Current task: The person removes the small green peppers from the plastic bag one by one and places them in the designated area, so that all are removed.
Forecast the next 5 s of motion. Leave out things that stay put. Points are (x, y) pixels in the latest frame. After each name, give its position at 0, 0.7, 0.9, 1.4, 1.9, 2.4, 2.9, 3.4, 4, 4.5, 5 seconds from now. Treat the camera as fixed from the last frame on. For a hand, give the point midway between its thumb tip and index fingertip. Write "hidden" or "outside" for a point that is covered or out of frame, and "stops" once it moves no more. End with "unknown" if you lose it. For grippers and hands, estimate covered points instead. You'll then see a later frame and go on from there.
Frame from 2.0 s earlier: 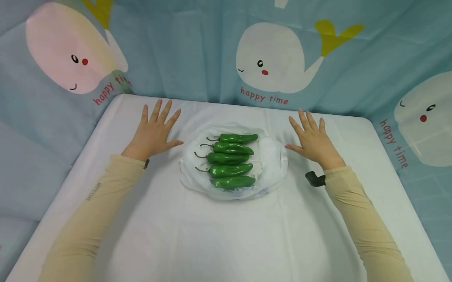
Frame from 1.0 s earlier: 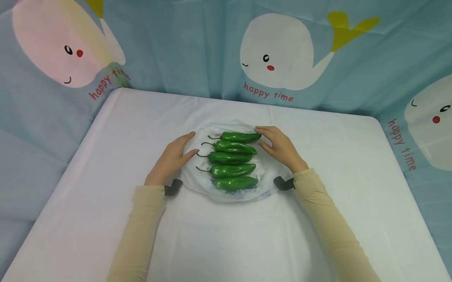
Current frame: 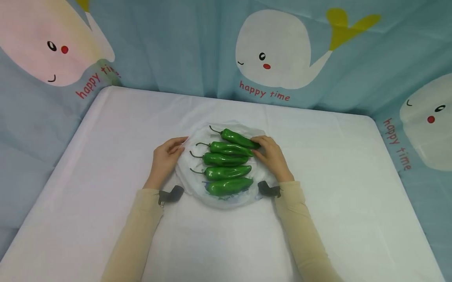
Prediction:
green pepper: (239, 139) (239, 139) (239, 139) (239, 139) (239, 138) (238, 138) (260, 120) (274, 116) (287, 120) (287, 126) (286, 129)
right hand: (248, 146) (248, 146) (248, 145) (247, 146) (248, 145) (247, 144) (265, 133) (275, 130) (286, 131) (288, 134) (287, 137)

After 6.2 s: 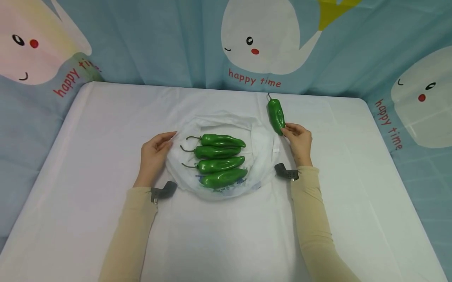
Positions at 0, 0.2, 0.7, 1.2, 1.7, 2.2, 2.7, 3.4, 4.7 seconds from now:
right hand: (280, 126) (282, 125) (287, 121) (264, 121) (245, 129) (236, 134) (235, 135) (234, 137) (230, 143)

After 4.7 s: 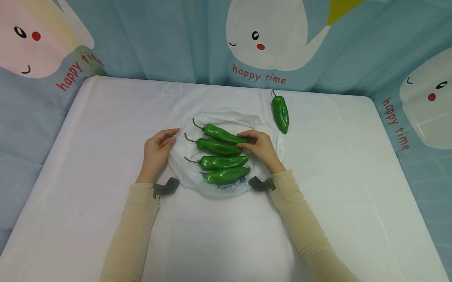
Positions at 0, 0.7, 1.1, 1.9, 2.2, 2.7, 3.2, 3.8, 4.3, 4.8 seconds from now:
green pepper: (224, 135) (224, 133) (224, 134) (227, 130) (231, 127) (238, 120) (245, 115) (252, 111) (258, 109) (265, 106)
right hand: (233, 141) (235, 138) (235, 138) (241, 134) (245, 132) (252, 126) (258, 123) (264, 120) (269, 118) (276, 116)

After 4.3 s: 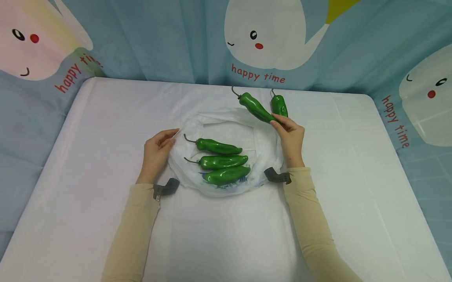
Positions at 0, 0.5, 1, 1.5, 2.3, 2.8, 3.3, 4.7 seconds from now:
green pepper: (257, 108) (264, 105) (276, 101) (287, 102) (299, 109) (294, 115) stops
right hand: (268, 117) (275, 115) (286, 113) (296, 112) (304, 117) (300, 121) (298, 122) (295, 123)

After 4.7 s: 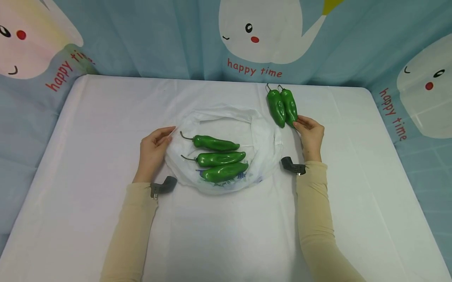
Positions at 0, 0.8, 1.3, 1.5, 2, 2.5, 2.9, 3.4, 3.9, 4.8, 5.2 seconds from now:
right hand: (292, 118) (297, 117) (297, 112) (291, 110) (269, 113) (254, 119) (242, 125) (231, 134) (226, 141) (223, 144) (224, 144)

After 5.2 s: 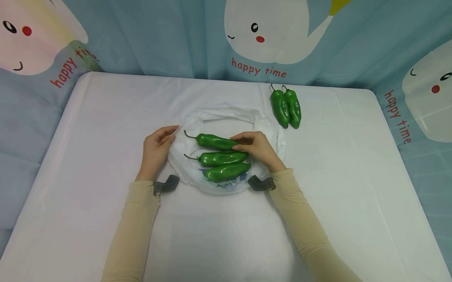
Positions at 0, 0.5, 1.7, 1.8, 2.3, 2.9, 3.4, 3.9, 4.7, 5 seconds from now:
green pepper: (218, 143) (220, 139) (234, 120) (235, 119) (242, 113) (250, 110) (256, 107) (263, 105) (274, 103) (280, 102)
right hand: (227, 144) (229, 142) (244, 127) (245, 127) (252, 122) (259, 120) (264, 117) (270, 115) (281, 113) (286, 113)

